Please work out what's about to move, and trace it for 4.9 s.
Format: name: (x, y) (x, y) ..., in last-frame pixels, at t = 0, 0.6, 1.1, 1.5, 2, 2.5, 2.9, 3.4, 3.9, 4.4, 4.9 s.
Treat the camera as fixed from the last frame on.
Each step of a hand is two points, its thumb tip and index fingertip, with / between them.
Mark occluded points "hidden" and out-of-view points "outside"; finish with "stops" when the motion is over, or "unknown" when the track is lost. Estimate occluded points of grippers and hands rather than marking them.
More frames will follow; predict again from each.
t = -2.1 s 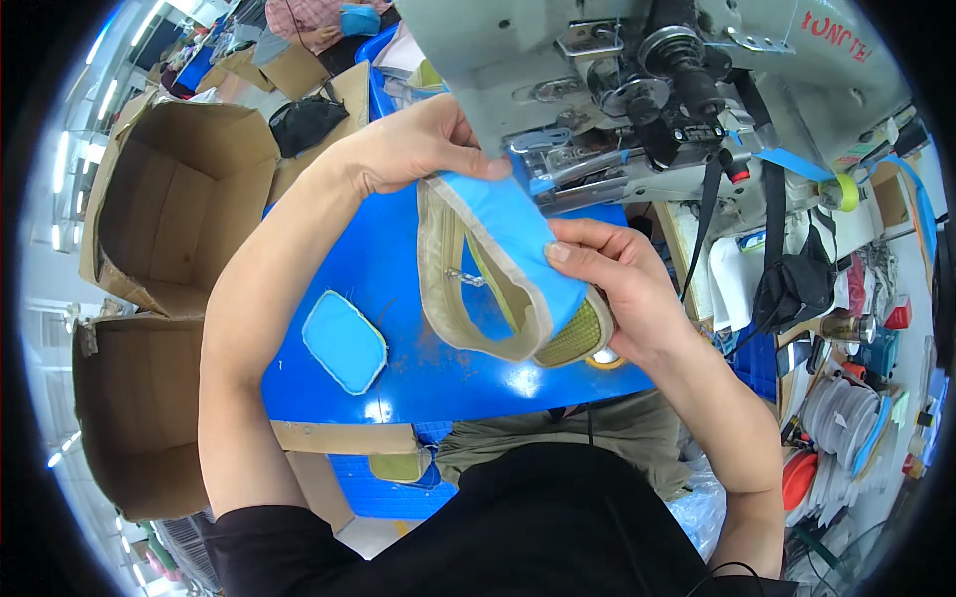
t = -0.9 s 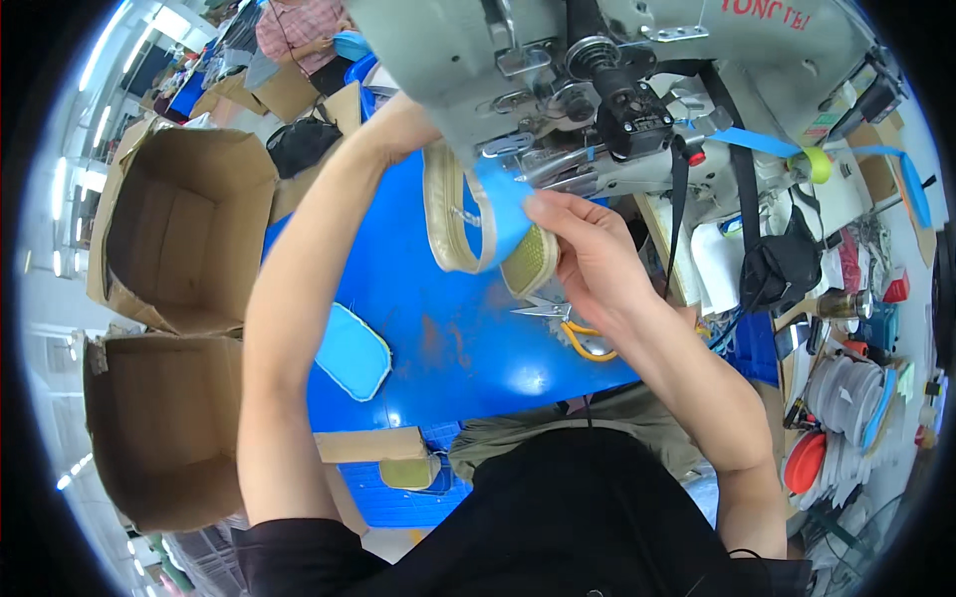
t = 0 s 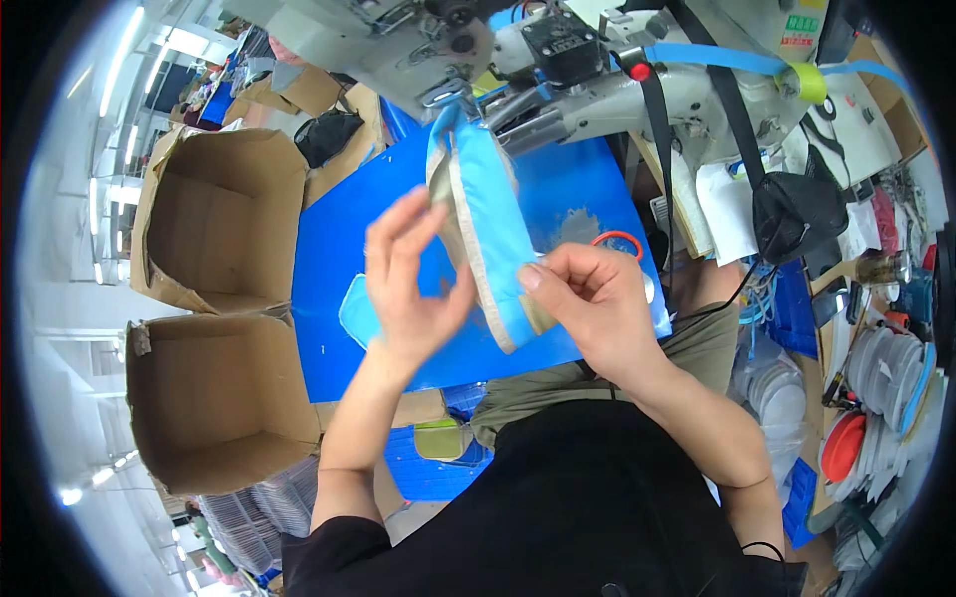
blue and beige half-sewn pouch: (485, 224) (466, 191) (478, 181) (462, 182) (481, 181) (469, 192) (487, 196) (472, 196) (458, 197) (468, 188) (446, 187)
left hand: (460, 255)/(445, 205) (484, 199)/(480, 179) (486, 176)/(486, 152) (473, 181)/(469, 158) (484, 183)/(486, 161) (469, 180)/(467, 162) (478, 189)/(486, 154) (475, 188)/(475, 151) (480, 189)/(479, 154) (475, 187)/(478, 143) (440, 160)/(436, 132)
right hand: (526, 280)/(526, 294) (494, 205)/(512, 186) (492, 180)/(497, 167) (483, 177)/(493, 159) (500, 190)/(500, 162) (487, 179)/(497, 160) (505, 183)/(498, 167) (494, 192)/(492, 168) (490, 192)/(490, 169) (488, 164)/(493, 148) (483, 185)/(494, 164)

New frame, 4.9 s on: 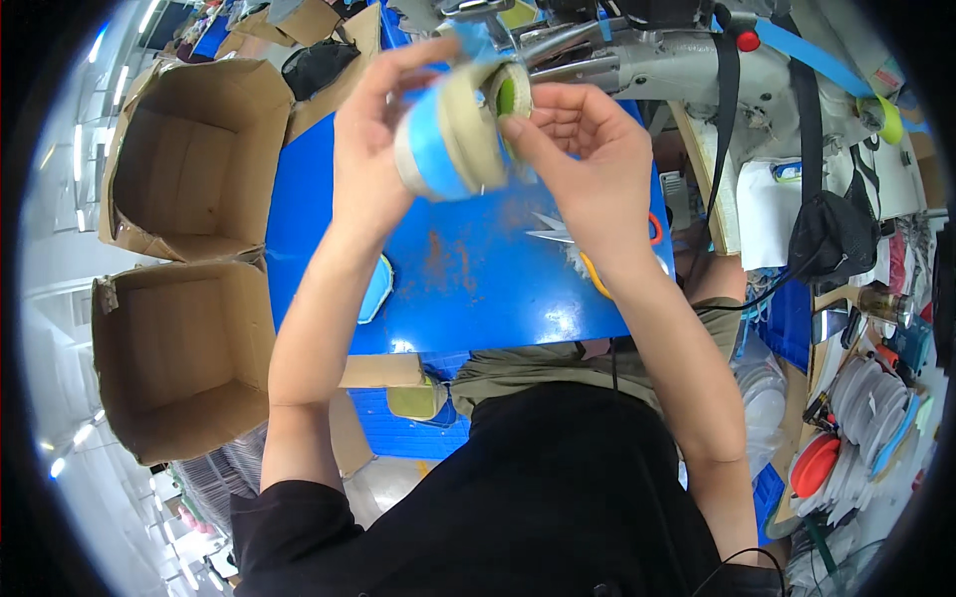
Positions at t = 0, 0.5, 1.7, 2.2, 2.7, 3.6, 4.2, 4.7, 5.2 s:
blue and beige half-sewn pouch: (460, 127) (500, 125) (506, 155) (508, 116) (502, 118) (493, 158) (499, 133) (492, 123) (489, 114)
left hand: (458, 91)/(458, 56) (507, 110)/(515, 108) (534, 88)/(503, 54) (588, 173)/(527, 76) (575, 163)/(514, 89) (493, 141)/(506, 146) (523, 99)/(520, 96) (499, 99)/(509, 93) (487, 67)/(495, 66)
right hand: (508, 131)/(525, 107) (525, 143)/(536, 123) (547, 134)/(539, 113) (608, 154)/(606, 136) (601, 155)/(606, 130) (548, 209)/(544, 182) (544, 174)/(539, 144) (537, 163)/(537, 134) (525, 126)/(530, 103)

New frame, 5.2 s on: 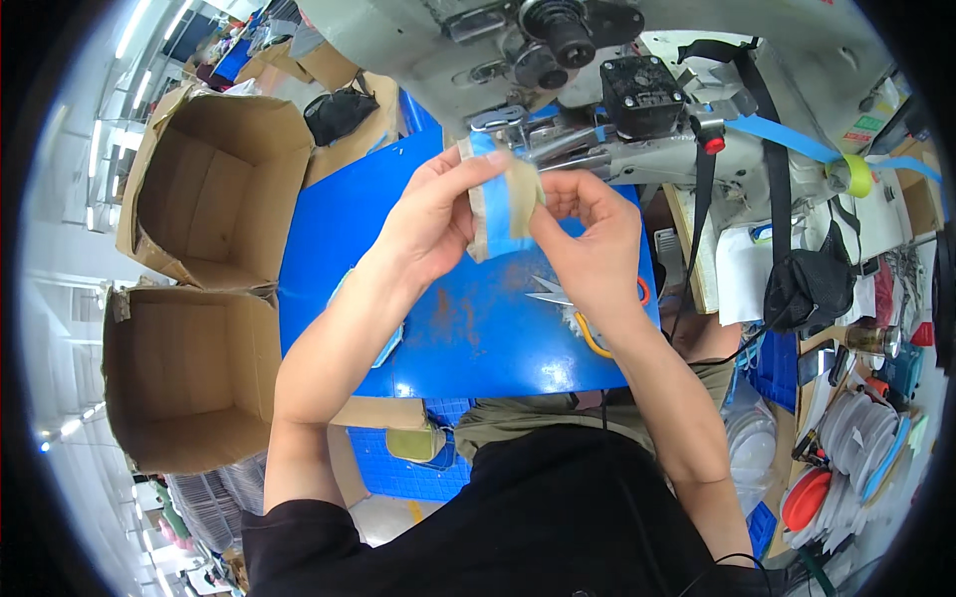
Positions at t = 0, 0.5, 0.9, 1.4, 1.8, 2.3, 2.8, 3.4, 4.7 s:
left hand: (501, 158)/(507, 153) (501, 173)/(513, 173) (492, 147)/(507, 153) (502, 174)/(509, 161) (506, 163)/(510, 152) (484, 166)/(508, 169) (502, 166)/(512, 168) (502, 176)/(521, 181) (512, 190)/(523, 185)
right hand: (530, 209)/(535, 188) (533, 217)/(542, 200) (529, 205)/(535, 184) (530, 214)/(540, 191) (534, 218)/(538, 201) (533, 234)/(535, 204) (541, 250)/(540, 226) (538, 229)/(540, 207) (541, 215)/(546, 196)

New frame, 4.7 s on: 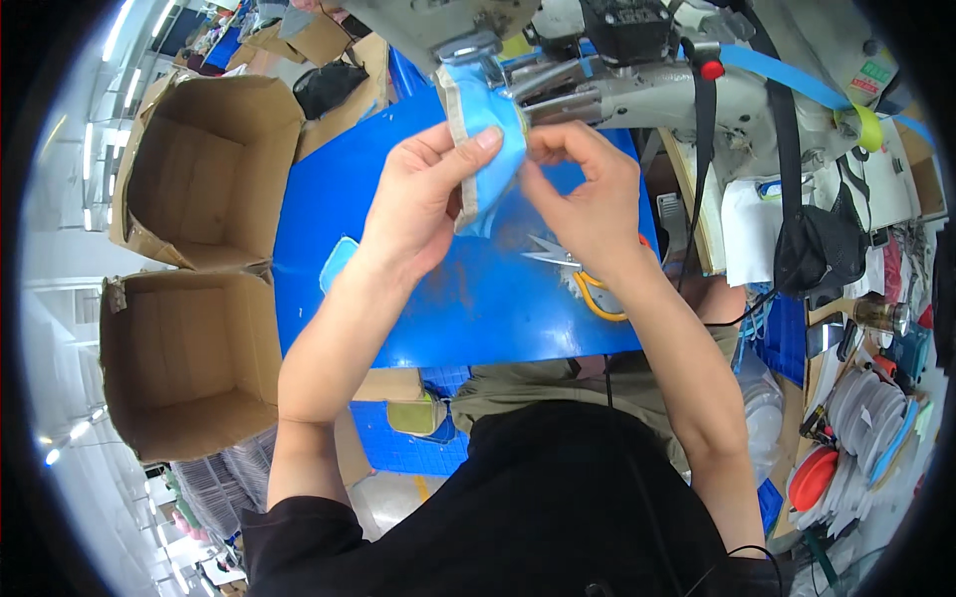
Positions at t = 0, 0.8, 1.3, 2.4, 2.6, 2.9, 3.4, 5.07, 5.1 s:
blue and beige half-sewn pouch: (484, 142) (480, 140) (496, 171) (510, 182) (511, 180) (512, 179) (514, 181) (478, 97) (486, 94)
left hand: (492, 135)/(506, 133) (496, 137)/(485, 105) (501, 126)/(488, 92) (482, 117)/(489, 107) (474, 118)/(483, 111) (470, 114)/(484, 110) (470, 86)/(479, 81) (513, 97)/(511, 94) (518, 96)/(516, 93)
right hand: (527, 165)/(532, 144) (493, 169)/(513, 150) (507, 169)/(521, 150) (524, 161)/(519, 147) (652, 104)/(638, 98) (683, 95)/(661, 109) (518, 146)/(508, 138) unknown

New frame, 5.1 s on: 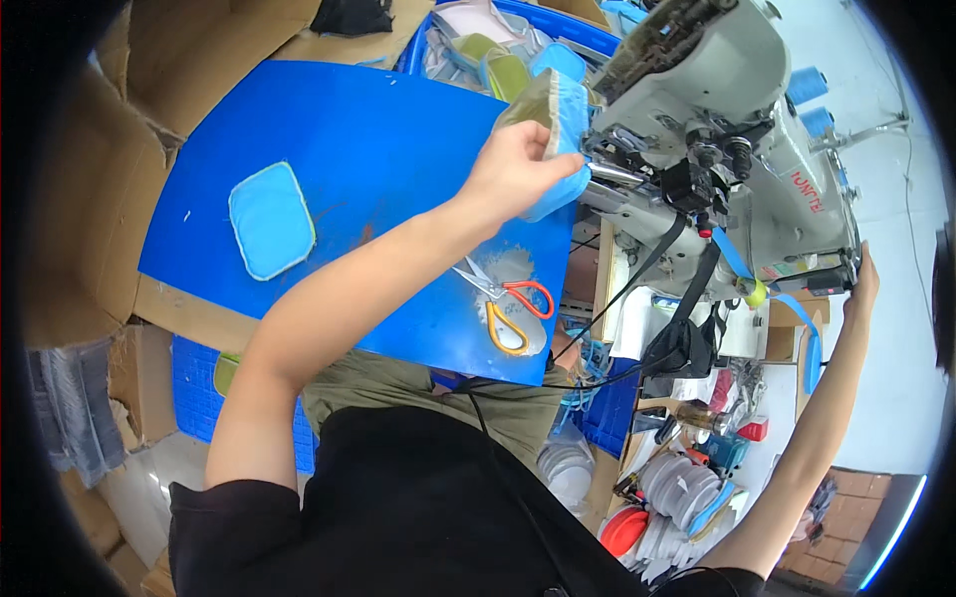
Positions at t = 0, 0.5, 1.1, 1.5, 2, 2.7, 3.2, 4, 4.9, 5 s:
blue and beige half-sewn pouch: (553, 142) (491, 239) (441, 289) (441, 272) (438, 268) (463, 343) (458, 406) (466, 373) (425, 335) (397, 339)
red and yellow handled scissors: (497, 296) (497, 296) (502, 323) (518, 313) (514, 310) (516, 282) stops
left hand: (580, 163)/(566, 155) (441, 208)/(457, 212) (375, 221)/(405, 226) (429, 220)/(440, 216) (429, 241)/(437, 213) (434, 297)/(451, 282) (442, 361)/(470, 381) (430, 349)/(450, 356) (400, 306)/(405, 289) (372, 281)/(379, 262)
right hand: (862, 245)/(856, 248) (847, 285)/(845, 280) (510, 342)/(528, 304) (499, 342)/(525, 295) (510, 321)/(534, 299) (480, 315)/(493, 324) (504, 351)/(517, 386) (550, 309)/(518, 321) (468, 338)/(490, 347) (471, 350)/(479, 351)

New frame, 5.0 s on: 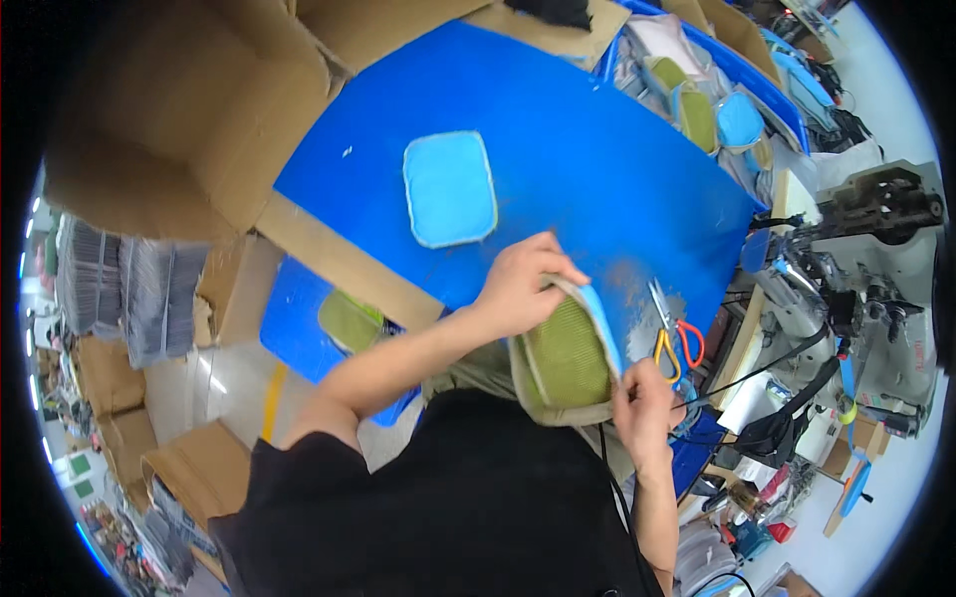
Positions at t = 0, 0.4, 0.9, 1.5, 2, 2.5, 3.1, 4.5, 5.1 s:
blue and beige half-sewn pouch: (565, 354) (548, 311) hidden hidden hidden hidden hidden hidden hidden
flat blue and green fabric panel: (450, 190) (450, 190) (433, 222) (273, 352) (308, 351) (327, 364) stops
green mesh zippered pouch: (351, 321) (351, 321) (351, 321) (351, 321) (351, 321) (354, 321) (267, 337) (645, 401) (637, 374)
left hand: (560, 293)/(574, 278) (523, 254)/(500, 244) (467, 272)/(473, 254) (284, 378)/(274, 374) (322, 373)/(315, 371) (358, 347)/(362, 354) (257, 364)/(259, 343) (634, 298)/(647, 309) (599, 293)/(622, 284)
right hand: (623, 383)/(632, 388) (609, 324)/(620, 329) (640, 318)/(623, 313) (601, 347)/(596, 340) (595, 367)/(589, 361) (592, 372)/(588, 365) (515, 386)/(518, 362) (693, 433)/(678, 403) (701, 409)/(692, 382)

